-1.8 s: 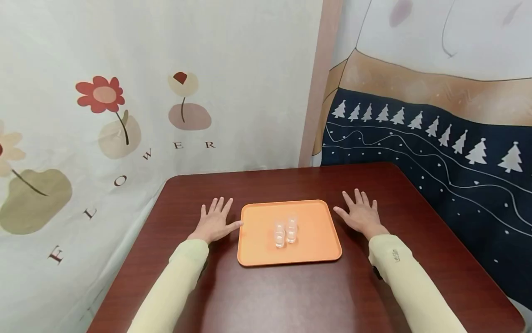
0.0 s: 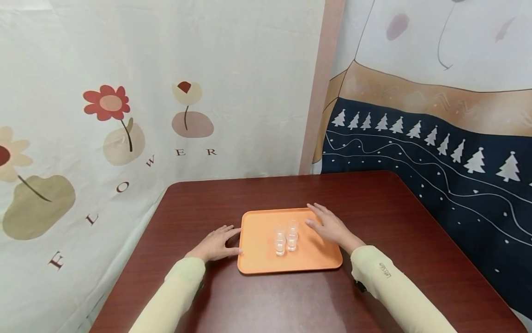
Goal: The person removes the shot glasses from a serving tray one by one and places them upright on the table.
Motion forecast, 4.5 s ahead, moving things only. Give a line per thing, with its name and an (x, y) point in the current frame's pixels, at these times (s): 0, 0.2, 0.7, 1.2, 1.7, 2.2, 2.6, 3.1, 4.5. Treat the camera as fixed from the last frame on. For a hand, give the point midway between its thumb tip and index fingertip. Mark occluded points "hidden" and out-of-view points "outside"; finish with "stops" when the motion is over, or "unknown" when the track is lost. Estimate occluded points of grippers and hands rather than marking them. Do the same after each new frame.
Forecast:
clear shot glass: (293, 232) (293, 232) (293, 232) (293, 232) (295, 227) (306, 216) (327, 202) (345, 202) (345, 207)
right hand: (300, 213) (299, 215) (294, 222) (289, 227) (286, 227) (297, 215) (319, 200) (338, 199) (344, 202)

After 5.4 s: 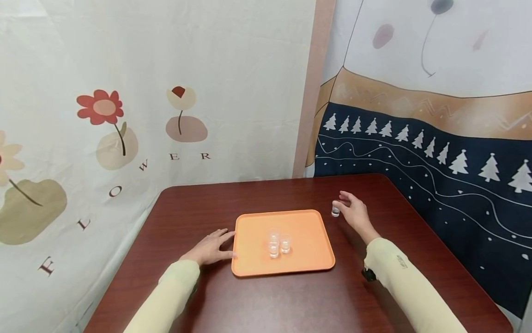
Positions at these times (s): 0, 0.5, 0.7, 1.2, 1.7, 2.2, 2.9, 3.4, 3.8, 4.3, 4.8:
clear shot glass: (285, 245) (285, 245) (285, 245) (285, 245) (285, 245) (285, 245) (291, 238) (304, 221) (318, 215) (331, 213) (340, 214)
right hand: (331, 197) (315, 203) (310, 209) (291, 228) (281, 240) (277, 241) (281, 235) (296, 220) (310, 212) (325, 211) (336, 211)

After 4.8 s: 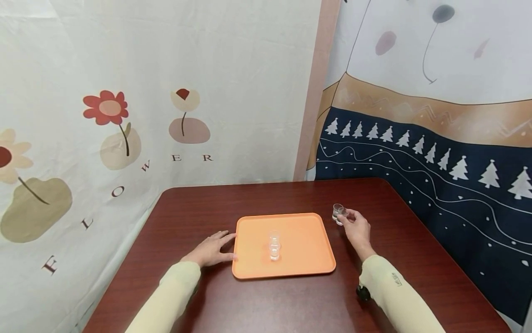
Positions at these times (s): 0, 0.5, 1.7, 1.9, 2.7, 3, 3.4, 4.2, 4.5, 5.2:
right hand: (337, 214) (337, 216) (339, 215) (340, 213) (338, 205) (331, 205) (316, 210) (284, 233) (276, 242) (268, 250)

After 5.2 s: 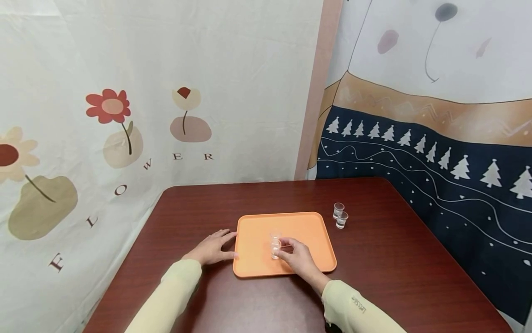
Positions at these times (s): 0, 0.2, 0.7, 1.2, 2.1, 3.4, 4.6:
clear shot glass: (275, 251) (275, 251) (277, 251) (292, 237) (333, 224) (343, 230) (344, 230)
right hand: (268, 248) (267, 248) (268, 249) (284, 234) (326, 222) (339, 226) (337, 213)

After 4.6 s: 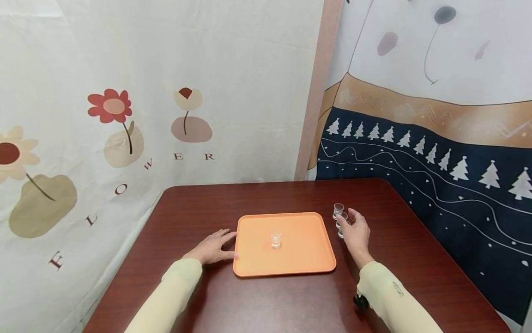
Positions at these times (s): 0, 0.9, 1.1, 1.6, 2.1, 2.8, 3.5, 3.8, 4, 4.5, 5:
clear shot glass: (276, 240) (276, 240) (276, 240) (276, 240) (276, 240) (276, 239) (278, 239) (282, 236) (289, 232) (326, 227) (345, 235)
right hand: (337, 213) (309, 210) (299, 214) (279, 226) (270, 235) (268, 237) (269, 237) (274, 233) (281, 229) (318, 226) (340, 233)

